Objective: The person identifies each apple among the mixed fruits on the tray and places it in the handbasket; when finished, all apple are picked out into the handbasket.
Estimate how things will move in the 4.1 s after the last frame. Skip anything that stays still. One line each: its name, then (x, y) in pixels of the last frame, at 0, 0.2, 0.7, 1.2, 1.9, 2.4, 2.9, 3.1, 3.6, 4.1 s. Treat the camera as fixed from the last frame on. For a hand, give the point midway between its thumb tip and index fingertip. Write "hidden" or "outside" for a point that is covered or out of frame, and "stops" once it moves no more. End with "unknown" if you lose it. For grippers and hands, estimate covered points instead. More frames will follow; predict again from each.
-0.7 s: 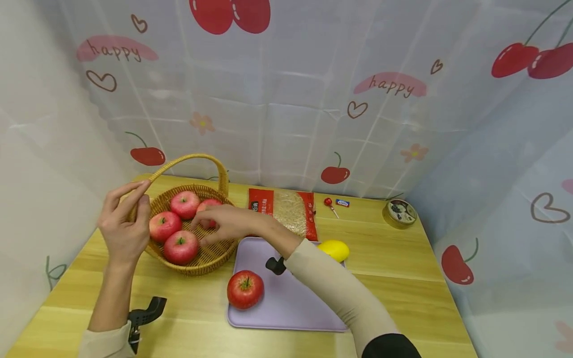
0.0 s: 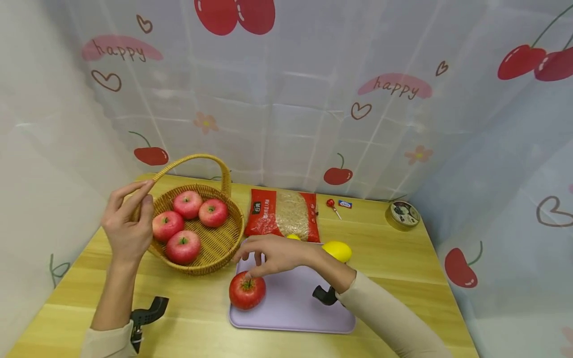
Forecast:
right hand: (243, 271) (248, 278) (245, 289) (243, 291) stops

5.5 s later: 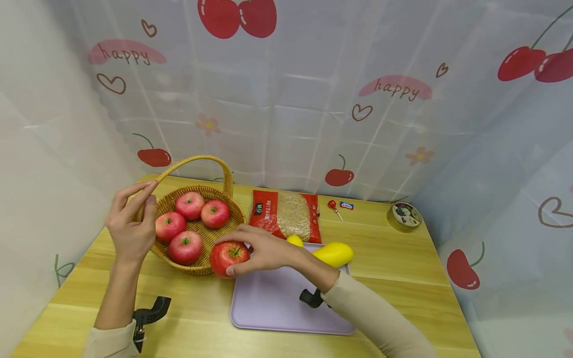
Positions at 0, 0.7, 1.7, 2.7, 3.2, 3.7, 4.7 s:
dark red apple: (230, 259) (221, 247) (211, 246) (217, 245) (218, 243) (218, 240) hidden
right hand: (224, 258) (214, 245) (201, 245) (210, 247) (213, 243) (213, 241) unknown

